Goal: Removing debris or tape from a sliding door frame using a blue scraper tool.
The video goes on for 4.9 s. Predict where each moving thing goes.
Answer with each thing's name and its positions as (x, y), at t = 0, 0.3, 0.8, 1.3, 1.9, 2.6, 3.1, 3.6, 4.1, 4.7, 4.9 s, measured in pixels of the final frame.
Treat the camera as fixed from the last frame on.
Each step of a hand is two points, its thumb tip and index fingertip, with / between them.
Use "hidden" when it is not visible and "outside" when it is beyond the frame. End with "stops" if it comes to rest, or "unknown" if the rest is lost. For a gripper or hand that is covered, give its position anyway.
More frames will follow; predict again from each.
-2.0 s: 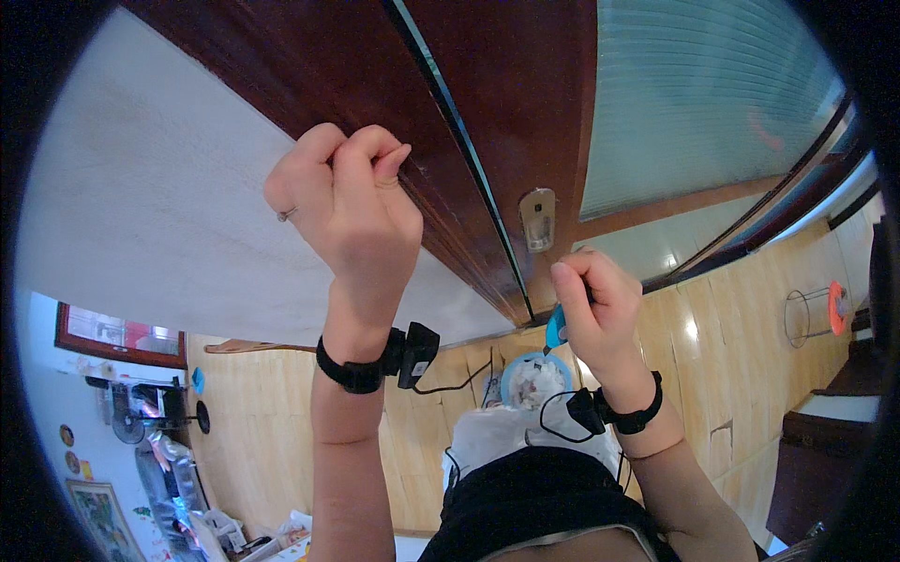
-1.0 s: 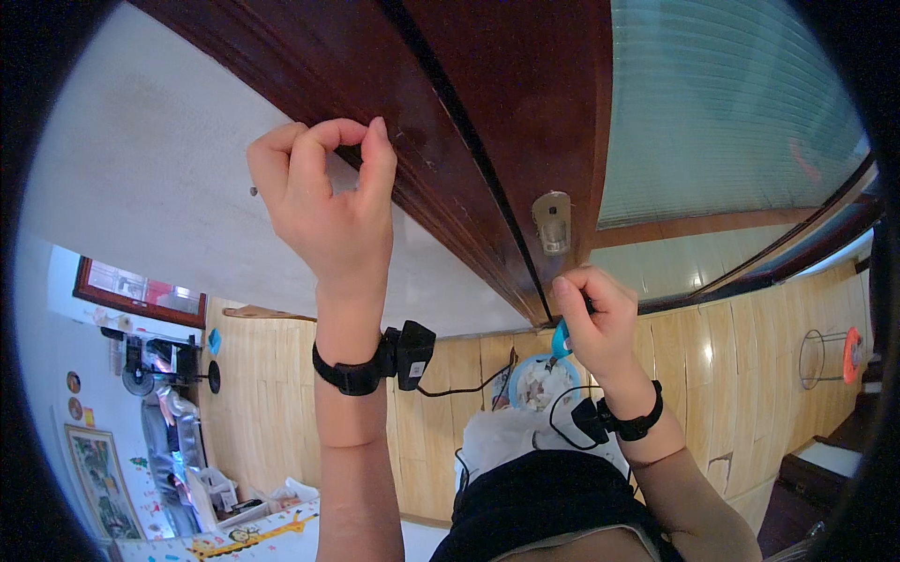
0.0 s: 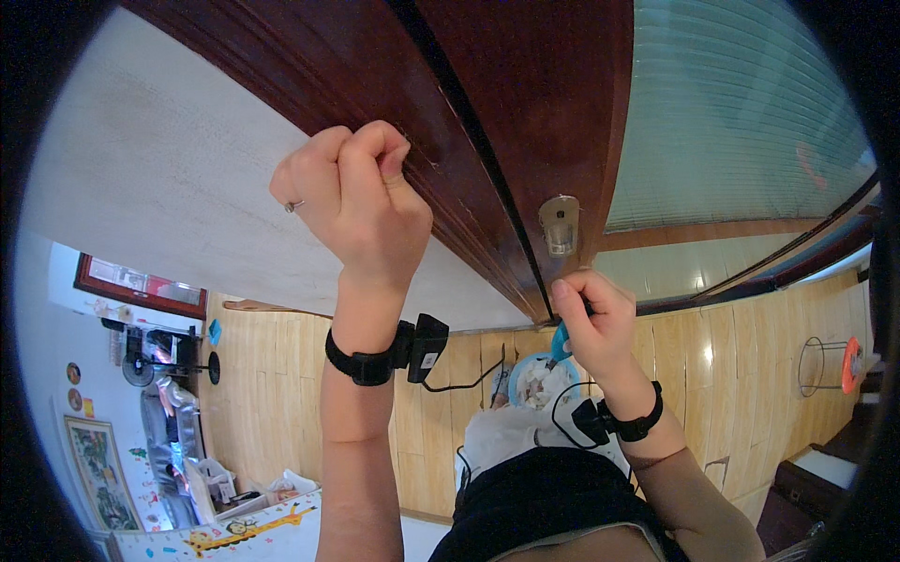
small blue oval scraper knife: (560, 340) (561, 340) (564, 344) (562, 346) (572, 292) (537, 181) (546, 200) (581, 249) (565, 232) (543, 204) (547, 217)
left hand: (389, 136)/(391, 134) (412, 144)/(395, 139) (400, 139)/(396, 145) (410, 134)/(408, 130) (535, 301)/(516, 252) (469, 245)/(442, 206) (474, 246)/(451, 207) (493, 154)/(484, 139) (492, 136)/(495, 133) (465, 181)/(459, 176) (476, 177)/(468, 171)
right hand: (555, 282)/(560, 290) (555, 283)/(560, 291) (560, 285)/(563, 294) (557, 289)/(562, 296) (603, 230)/(563, 259) (527, 166)/(540, 144) (536, 192)/(549, 171) (568, 242)/(583, 223) (550, 228)/(567, 205) (536, 191)/(542, 177) (539, 207)/(547, 190)

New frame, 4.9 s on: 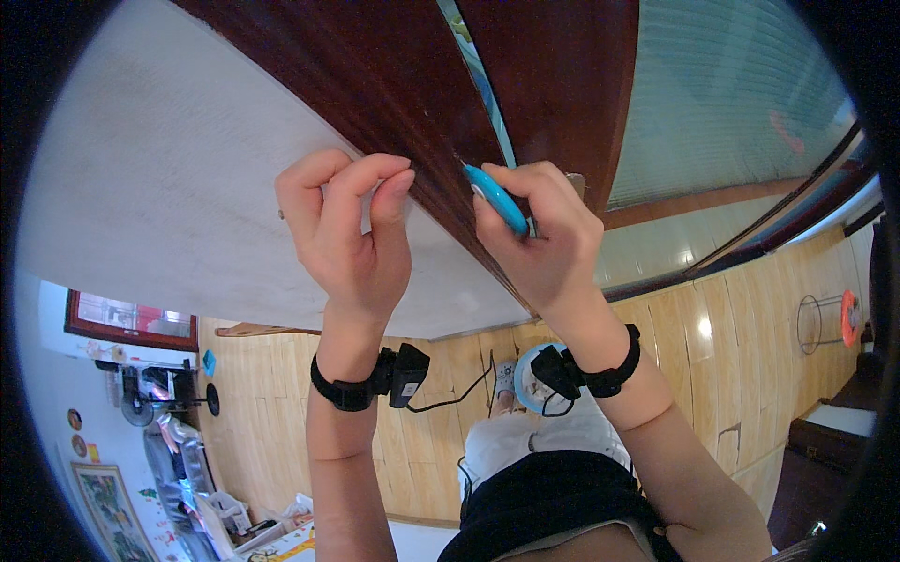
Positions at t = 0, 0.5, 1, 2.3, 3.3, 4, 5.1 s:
small blue oval scraper knife: (496, 200) (554, 232) (567, 246) (576, 258) (499, 118) (556, 142) (575, 147)
left hand: (404, 166)/(393, 160) (449, 163)/(450, 150) (373, 117)/(346, 95) (503, 276)/(485, 234) (525, 327)/(534, 316) (527, 307)/(537, 300) (541, 283)/(549, 274)
right hand: (486, 190)/(491, 170) (535, 231)/(548, 206) (547, 245)/(559, 221) (564, 262)/(564, 234) (442, 108)/(466, 51) (521, 124)/(541, 83) (548, 129)/(564, 100)

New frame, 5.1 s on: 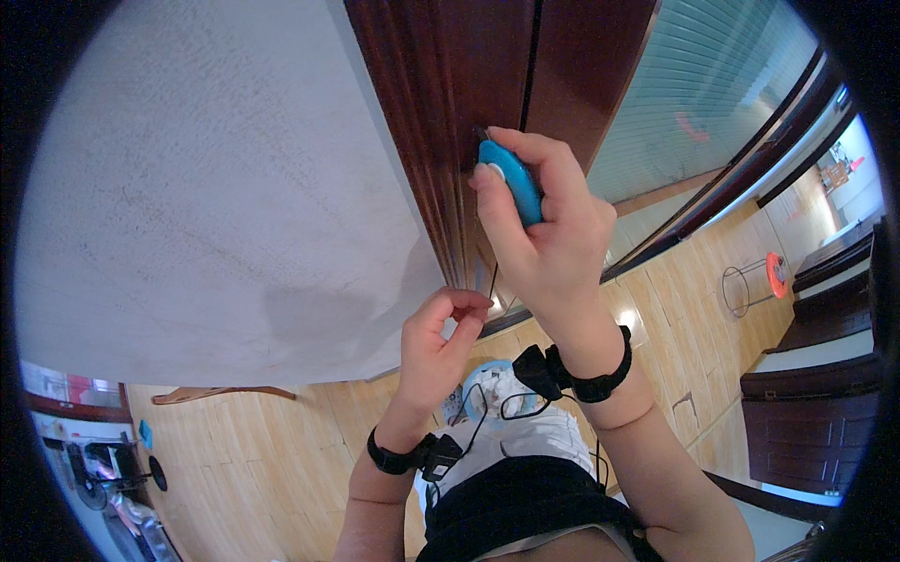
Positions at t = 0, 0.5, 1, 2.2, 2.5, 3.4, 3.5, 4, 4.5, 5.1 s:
small blue oval scraper knife: (510, 180) (526, 198) (506, 226) (520, 296) (562, 294) (541, 300) (542, 301) (551, 307) stops
left hand: (477, 311)/(483, 301) (476, 311)/(481, 304) (469, 315)/(473, 311) (448, 226)/(377, 229) (437, 207)/(375, 215) (395, 249)/(404, 231) (394, 252)/(399, 235) (416, 265)/(418, 263) (406, 262)/(404, 263) (420, 276)/(418, 270)
right hand: (484, 165)/(498, 136) (500, 182)/(509, 155) (486, 218)/(495, 191) (509, 291)/(515, 272) (549, 290)/(553, 272) (527, 296)/(531, 280) (529, 296)/(532, 281) (537, 303)/(540, 287) (533, 306)/(536, 290) (537, 309)/(539, 295)

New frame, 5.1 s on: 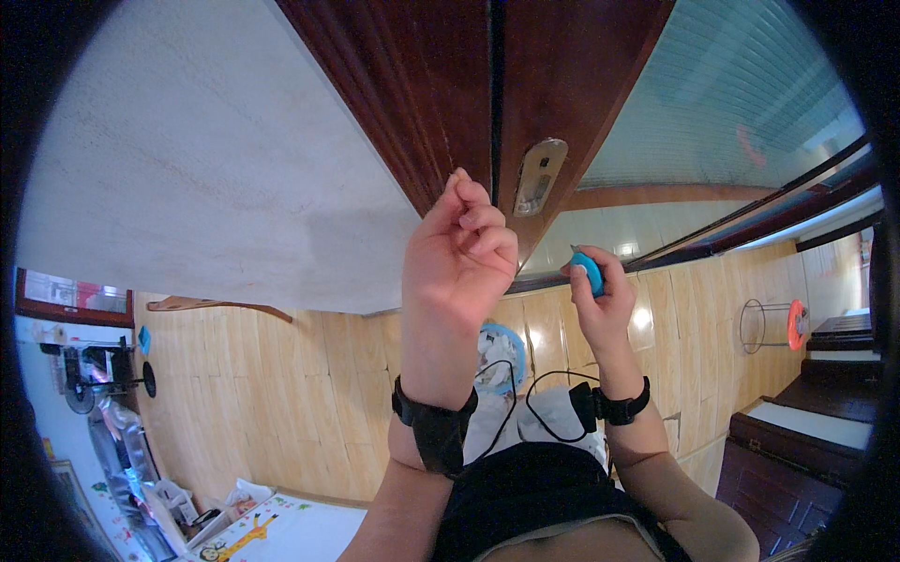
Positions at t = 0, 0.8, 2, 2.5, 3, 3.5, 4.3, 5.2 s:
small blue oval scraper knife: (588, 274) (593, 274) (570, 275) (564, 273) (487, 236) (487, 242) (524, 272) (543, 278)
left hand: (450, 182)/(448, 174) (447, 165)/(442, 162) (450, 215)/(449, 231) (463, 221)/(467, 220) (412, 255)/(417, 258) (399, 256)/(407, 257) (463, 218)/(478, 212) (463, 222)/(465, 224)
right hand: (574, 266)/(579, 250) (578, 267)/(585, 249) (553, 268)/(561, 250) (554, 271)/(560, 250) (481, 239)/(486, 213) (481, 242)/(486, 220) (517, 270)/(524, 252) (536, 275)/(544, 260)

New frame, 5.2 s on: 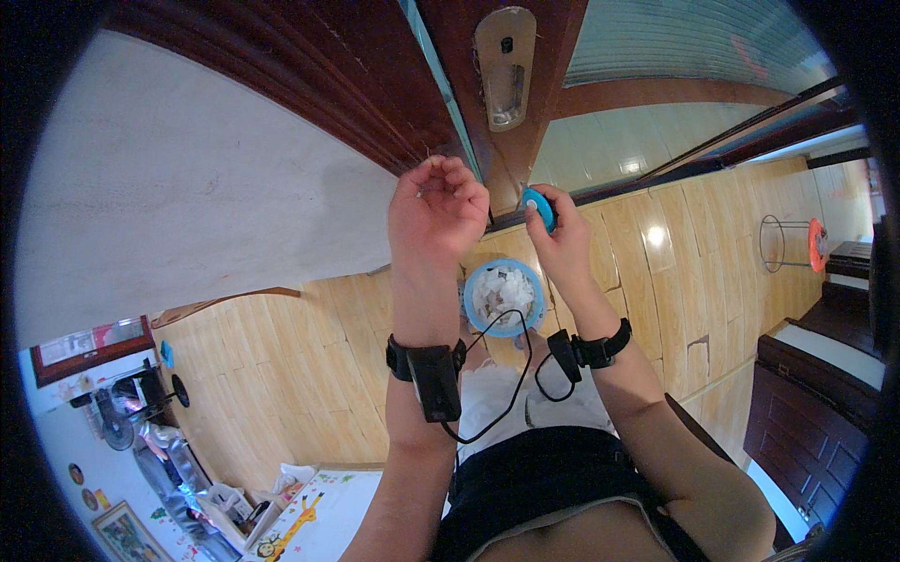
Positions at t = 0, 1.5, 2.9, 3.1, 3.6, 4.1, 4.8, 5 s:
small blue oval scraper knife: (539, 208) (476, 190) (523, 226) (525, 230) (497, 218) (479, 201) stops
left hand: (425, 158)/(427, 160) (445, 223)/(426, 196) (447, 176)/(440, 164) (449, 190)/(447, 175) (443, 217)/(454, 203) (423, 196)/(410, 186) stops
right hand: (529, 205)/(536, 186) (468, 192)/(472, 170) (518, 225)/(518, 215) (519, 228)/(520, 218) (493, 216)/(499, 204) (470, 201)/(477, 192) stops

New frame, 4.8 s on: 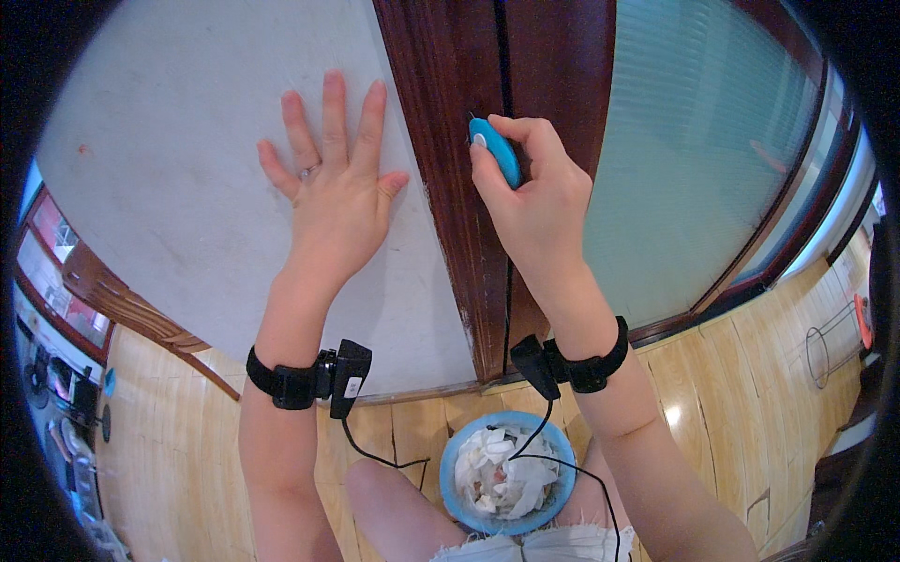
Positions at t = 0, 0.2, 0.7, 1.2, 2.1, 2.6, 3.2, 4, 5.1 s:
small blue oval scraper knife: (495, 150) (495, 165) (496, 190) (498, 234) (551, 341) (612, 377) (537, 231) (500, 154) (568, 328)
right hand: (481, 144)/(497, 124) (480, 155)/(496, 139) (483, 183)/(496, 167) (487, 229)/(497, 211) (538, 345)/(546, 315) (603, 380)/(612, 359) (526, 228)/(537, 204) (485, 146)/(501, 125) (555, 323)/(567, 305)

